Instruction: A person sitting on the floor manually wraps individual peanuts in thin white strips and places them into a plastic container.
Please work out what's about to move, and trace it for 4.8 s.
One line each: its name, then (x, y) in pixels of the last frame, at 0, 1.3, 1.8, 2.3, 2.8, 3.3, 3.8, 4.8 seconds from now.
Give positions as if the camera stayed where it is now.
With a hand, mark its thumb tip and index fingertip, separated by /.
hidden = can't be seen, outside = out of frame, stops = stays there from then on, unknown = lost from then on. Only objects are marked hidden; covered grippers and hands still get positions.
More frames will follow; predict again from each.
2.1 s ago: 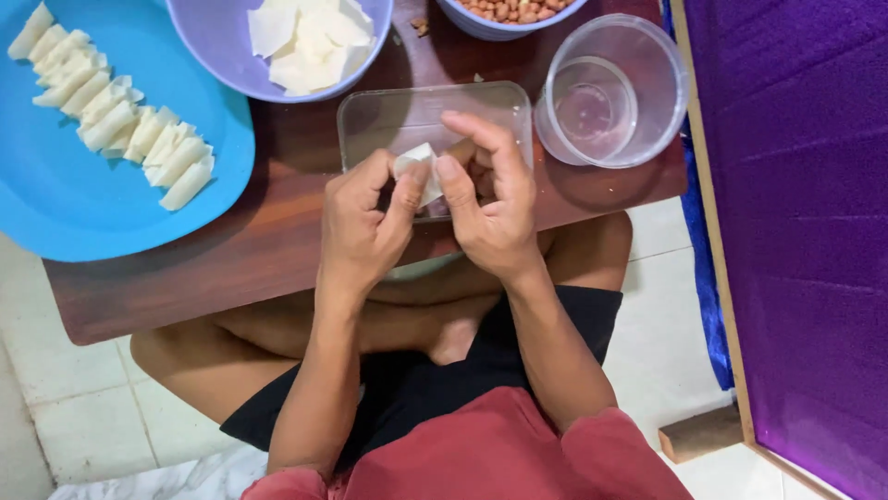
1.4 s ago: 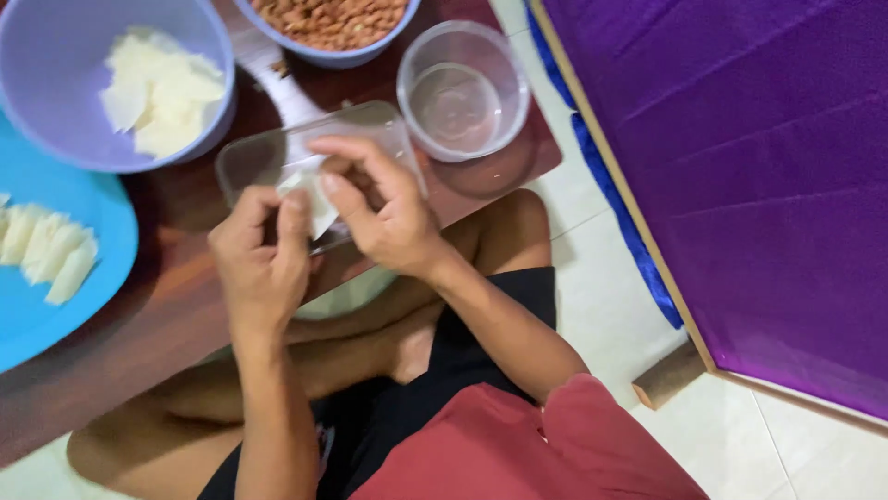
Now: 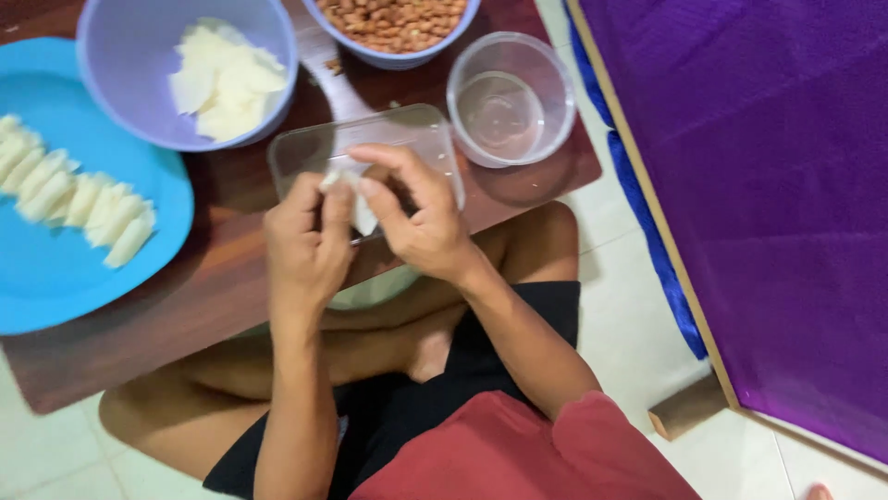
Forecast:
thin white wrapper strip: (352, 197) (329, 210) (326, 207) (331, 204) (331, 193) (336, 181) (343, 177) (364, 201)
left hand: (340, 186)/(351, 205) (303, 196)/(321, 230) (288, 190)/(318, 211) (290, 190)/(303, 179) (277, 186)/(302, 179) (280, 190)/(300, 178) (342, 194)/(312, 155) (341, 205)/(352, 193)
right hand: (366, 183)/(351, 146) (350, 198)/(337, 155) (350, 201)/(336, 164) (362, 184)/(355, 141) (355, 190)/(362, 134) (354, 195)/(350, 184) (369, 182)/(373, 126) (358, 204)/(353, 196)

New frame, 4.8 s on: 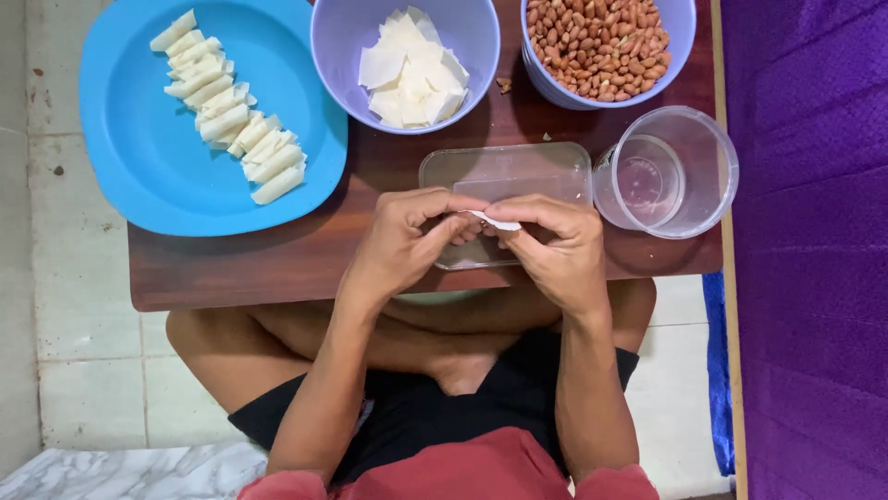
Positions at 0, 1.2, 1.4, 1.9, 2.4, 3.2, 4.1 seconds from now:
thin white wrapper strip: (494, 221) (483, 211) (485, 211) (481, 215) (502, 189) (470, 201) (451, 204)
left hand: (471, 217)/(486, 210) (467, 209)/(482, 201) (468, 210)/(481, 202) (465, 209)/(477, 201) (441, 180)/(449, 140) (431, 178)/(446, 154) (496, 32)/outside
right hand: (486, 221)/(485, 214) (500, 210)/(495, 197) (494, 214)/(494, 191) (498, 213)/(497, 200) (528, 189)/(529, 176) (483, 218)/(481, 207) (530, 52)/outside

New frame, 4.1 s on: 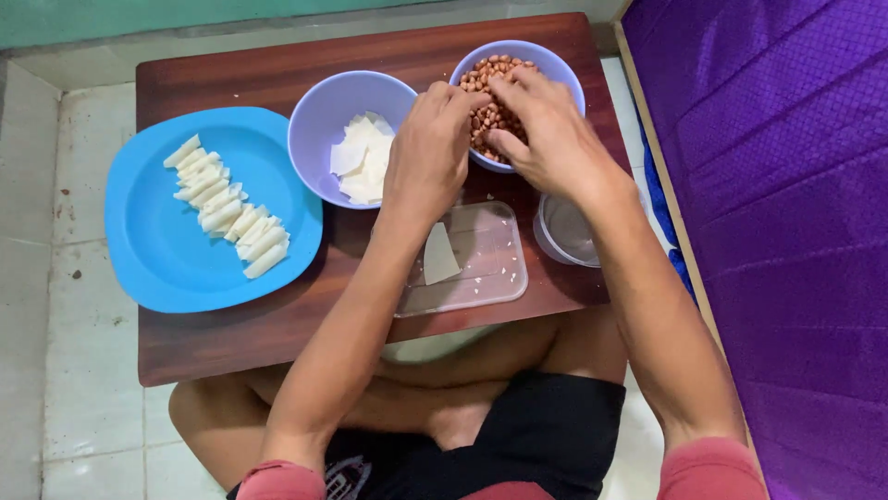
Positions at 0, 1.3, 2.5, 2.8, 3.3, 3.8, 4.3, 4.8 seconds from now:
thin white wrapper strip: (440, 257) (440, 257) (440, 257) (440, 257) (440, 257) (454, 248) stops
left hand: (464, 124)/(485, 98) (469, 122)/(486, 95) (468, 125)/(482, 101) (471, 120)/(480, 100) (449, 218)/(458, 201) (451, 276)/(450, 274) (451, 272)/(449, 271) (455, 267)/(451, 270)
right hand: (495, 137)/(492, 88) (522, 118)/(512, 94) (509, 134)/(500, 132) (503, 135)/(502, 134) (482, 242)/(480, 232) (461, 266)/(459, 265) stops

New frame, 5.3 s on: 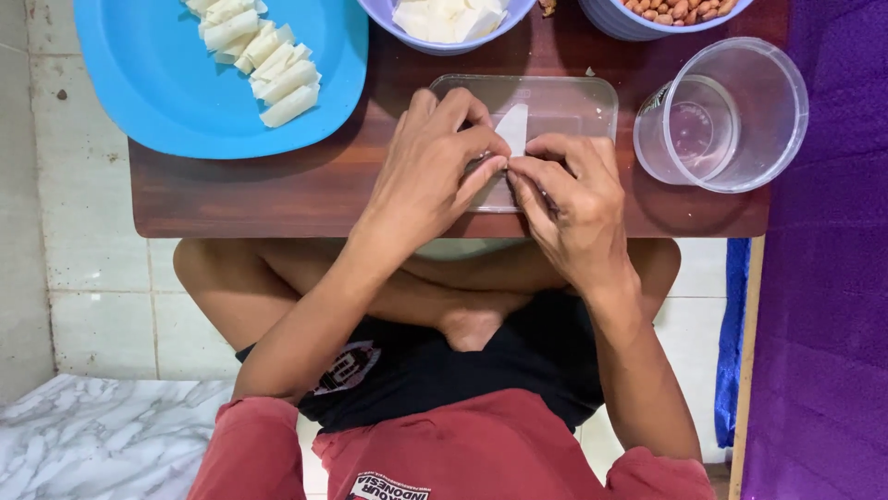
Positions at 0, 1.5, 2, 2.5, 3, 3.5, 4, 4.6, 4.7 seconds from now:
thin white wrapper strip: (512, 135) (496, 126) (495, 131) (496, 128) (494, 128) (490, 132) (482, 135) (542, 161) (531, 172)
left hand: (500, 161)/(500, 157) (494, 154)/(489, 146) (487, 149)/(486, 147) (489, 151)/(487, 146) (488, 151)/(489, 135) (486, 147)/(484, 137) (480, 148)/(482, 127) (477, 153)/(490, 121) (512, 180)/(522, 142)
right hand: (514, 175)/(512, 162) (506, 150)/(508, 142) (505, 159)/(508, 139) (499, 151)/(504, 144) (496, 144)/(504, 139) (498, 143)/(500, 131) (493, 146)/(488, 130) (553, 155)/(529, 165) (543, 167)/(518, 178)

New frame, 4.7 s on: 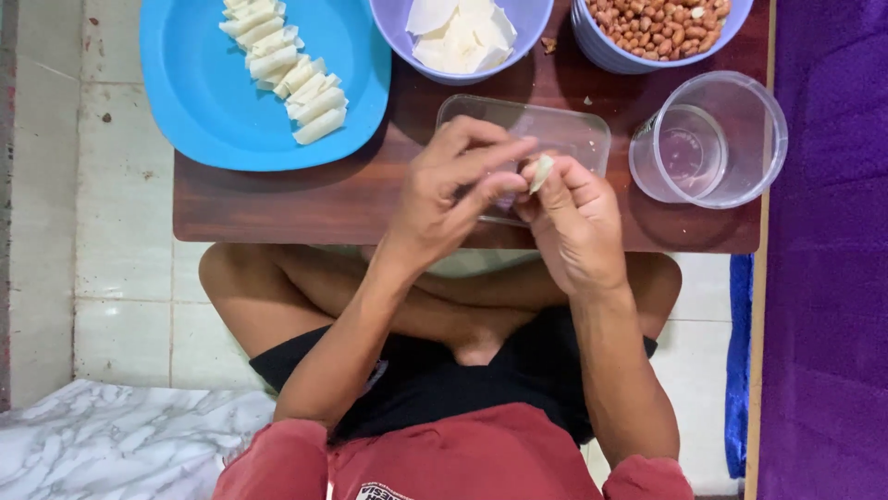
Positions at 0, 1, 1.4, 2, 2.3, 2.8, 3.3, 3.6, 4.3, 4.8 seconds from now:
thin white wrapper strip: (540, 172) (618, 148) (632, 154) (635, 171) (629, 172) (623, 166) (639, 181) (638, 183) (639, 181) (628, 180)
left hand: (522, 179)/(532, 144) (617, 167)/(618, 161) (631, 168)/(638, 171) (637, 186)/(637, 184) (632, 184)/(634, 183) (625, 177)/(627, 176) (635, 193)/(637, 187) (636, 202)/(637, 196) (635, 200)/(636, 193) (631, 199)/(625, 189)
right hand: (550, 169)/(527, 180) (661, 186)/(681, 157) (625, 191)/(667, 171) (650, 208)/(655, 179) (649, 202)/(651, 175) (634, 206)/(641, 171) (658, 198)/(677, 176) (653, 197)/(665, 190) (653, 198)/(659, 188) (634, 207)/(640, 186)

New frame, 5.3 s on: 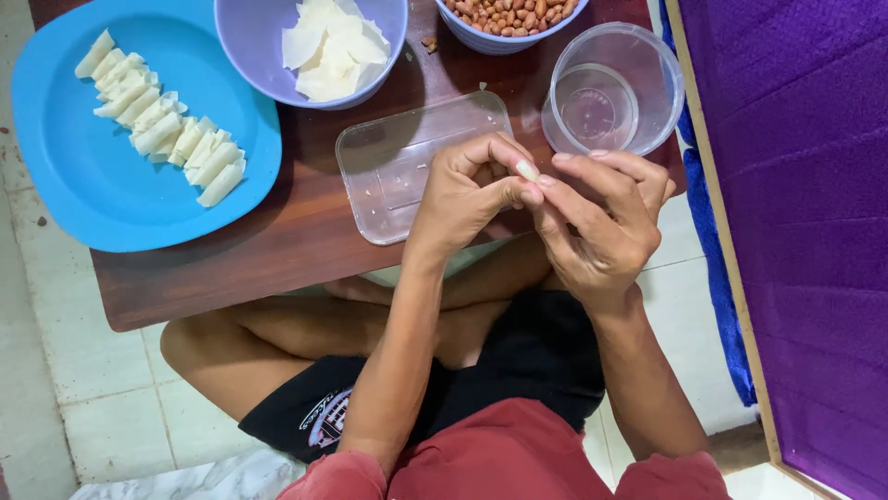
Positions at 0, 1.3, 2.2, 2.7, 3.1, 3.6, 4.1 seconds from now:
thin white wrapper strip: (529, 171) (285, 200) (167, 218) stops
left hand: (536, 192)/(523, 179) (227, 236)/(219, 223) (55, 188)/(54, 169) (182, 147)/(176, 119) (270, 100)/(259, 68) (208, 76)/(215, 64) (265, 108)/(269, 94)
right hand: (529, 191)/(537, 177) (290, 207)/(270, 195) (159, 131)/(109, 126) (332, 161)/(303, 143) (330, 174)/(309, 157) (325, 166)/(299, 147) (330, 172)/(301, 157)

